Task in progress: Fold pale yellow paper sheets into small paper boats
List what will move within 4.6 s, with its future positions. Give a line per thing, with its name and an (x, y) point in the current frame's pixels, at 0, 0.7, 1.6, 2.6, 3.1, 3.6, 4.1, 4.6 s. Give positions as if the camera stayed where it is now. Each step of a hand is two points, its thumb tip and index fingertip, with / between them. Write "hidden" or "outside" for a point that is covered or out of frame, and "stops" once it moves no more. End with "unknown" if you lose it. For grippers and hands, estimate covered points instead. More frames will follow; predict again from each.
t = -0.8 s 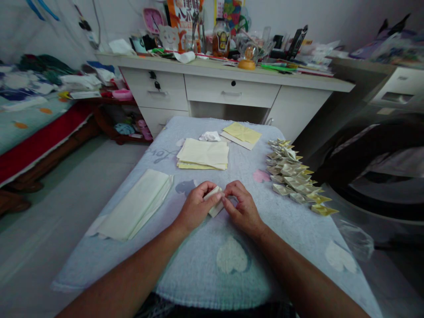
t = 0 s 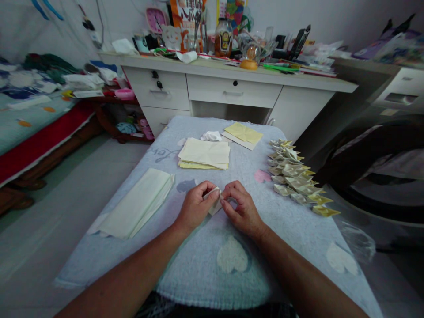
small folded pale yellow paper: (216, 201) (218, 202) (221, 200) (222, 199) (223, 195) (222, 197) (220, 195) (221, 194)
left hand: (218, 192)/(217, 196) (222, 197)/(223, 195) (222, 200)/(223, 202) (221, 201)/(219, 200) (214, 192)/(210, 195) (215, 195)/(216, 193) (214, 194)/(211, 195) (213, 193)/(211, 193)
right hand: (223, 203)/(222, 203) (223, 199)/(224, 199) (226, 203)/(227, 204) (227, 199)/(230, 203) (228, 197)/(229, 201) (225, 201)/(225, 204) (230, 196)/(229, 200) (231, 194)/(232, 198)

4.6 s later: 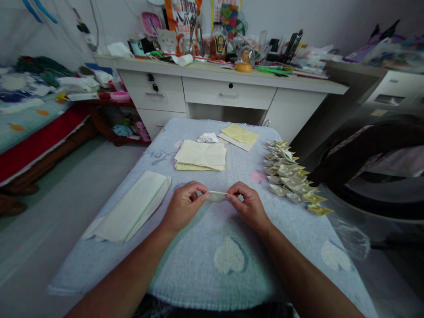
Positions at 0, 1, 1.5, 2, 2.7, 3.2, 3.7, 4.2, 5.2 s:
small folded pale yellow paper: (217, 195) (222, 203) (223, 203) (222, 204) stops
left hand: (209, 195)/(207, 195) (219, 214)/(222, 211) (218, 214)/(224, 210) (216, 214)/(216, 205) (215, 221)/(219, 206) (214, 214)/(217, 207) (212, 213)/(212, 212) (213, 210)/(213, 210) (212, 208)/(211, 209)
right hand: (227, 195)/(228, 200) (226, 197)/(230, 191) (224, 193)/(230, 188) (224, 190)/(230, 187) (229, 215)/(226, 204) (226, 218)/(226, 205) (228, 216)/(221, 213) (228, 209)/(227, 212) (230, 207)/(231, 208)

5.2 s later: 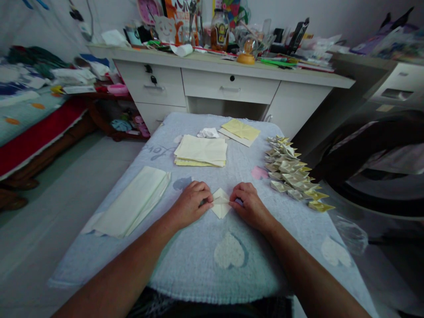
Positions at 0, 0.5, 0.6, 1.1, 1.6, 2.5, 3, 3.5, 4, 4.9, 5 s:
left hand: (212, 204)/(211, 204) (212, 204)/(211, 207) (213, 207)/(214, 204) (217, 202)/(213, 204) (217, 201)/(214, 204) (212, 203)/(210, 203) (209, 198)/(209, 201) (209, 198)/(208, 201) (209, 197)/(208, 199) (215, 197)/(221, 193) (214, 198)/(220, 192)
right hand: (231, 203)/(232, 203) (234, 200)/(232, 203) (234, 201)/(232, 204) (234, 200)/(234, 202) (234, 201)/(232, 202) (222, 199)/(224, 201) (223, 196)/(226, 199) (226, 195)/(229, 198) (226, 194)/(230, 199) (220, 198)/(228, 191) (219, 198)/(228, 190)

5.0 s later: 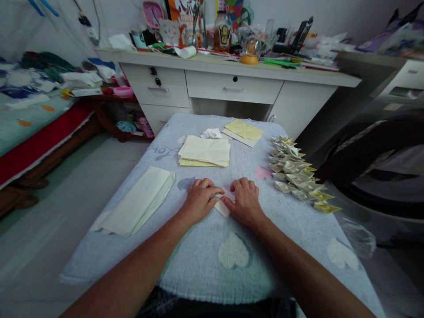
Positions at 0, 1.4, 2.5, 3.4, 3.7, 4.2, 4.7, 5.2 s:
small folded pale yellow paper: (223, 204) (225, 201) (226, 189) (224, 198) (224, 197) stops
left hand: (218, 199)/(224, 192) (217, 198)/(222, 184) (224, 195)/(218, 192) (213, 204)/(217, 205) (217, 203)/(216, 204) (215, 198)/(213, 201) (217, 202)/(216, 198) (220, 201)/(217, 202)
right hand: (223, 198)/(231, 191) (240, 194)/(239, 192) (228, 194)/(232, 196) (237, 203)/(230, 203) (234, 203)/(232, 204) (233, 199)/(234, 200) (233, 197)/(233, 200) (224, 201)/(224, 201)

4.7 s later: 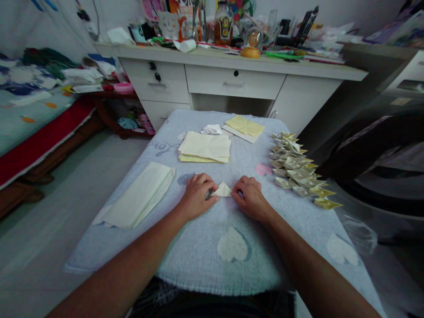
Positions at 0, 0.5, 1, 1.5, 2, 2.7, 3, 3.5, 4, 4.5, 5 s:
left hand: (217, 197)/(216, 194) (220, 197)/(217, 198) (219, 194)/(216, 196) (216, 192)/(213, 195) (216, 192)/(211, 196) (216, 192)/(222, 184) (218, 194)/(229, 194) (221, 194)/(227, 193) (221, 194)/(227, 193) (221, 194)/(227, 192) (222, 192)/(224, 191)
right hand: (232, 193)/(233, 195) (224, 197)/(224, 196) (229, 195)/(230, 195) (230, 191)/(233, 194) (230, 191)/(235, 195) (229, 190)/(235, 195) (230, 190)/(235, 194) (233, 190)/(239, 192) (234, 192)/(237, 190) (232, 189)/(234, 189) (225, 192)/(229, 191)

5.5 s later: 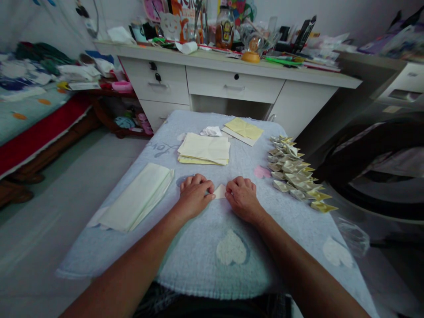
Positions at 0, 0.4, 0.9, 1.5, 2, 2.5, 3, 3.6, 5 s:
left hand: (213, 196)/(212, 194) (209, 196)/(212, 194) (209, 197)/(223, 188) (220, 200)/(223, 181) (220, 195)/(223, 179) (222, 190)/(217, 196) (224, 195)/(219, 195) (220, 193)/(221, 185) (228, 199)/(228, 189)
right hand: (227, 193)/(227, 193) (233, 194)/(232, 191) (238, 192)/(235, 193) (227, 197)/(231, 196) (227, 196)/(229, 187) (226, 196)/(229, 203) (229, 192)/(232, 204) (227, 194)/(227, 197) (226, 195)/(233, 199)

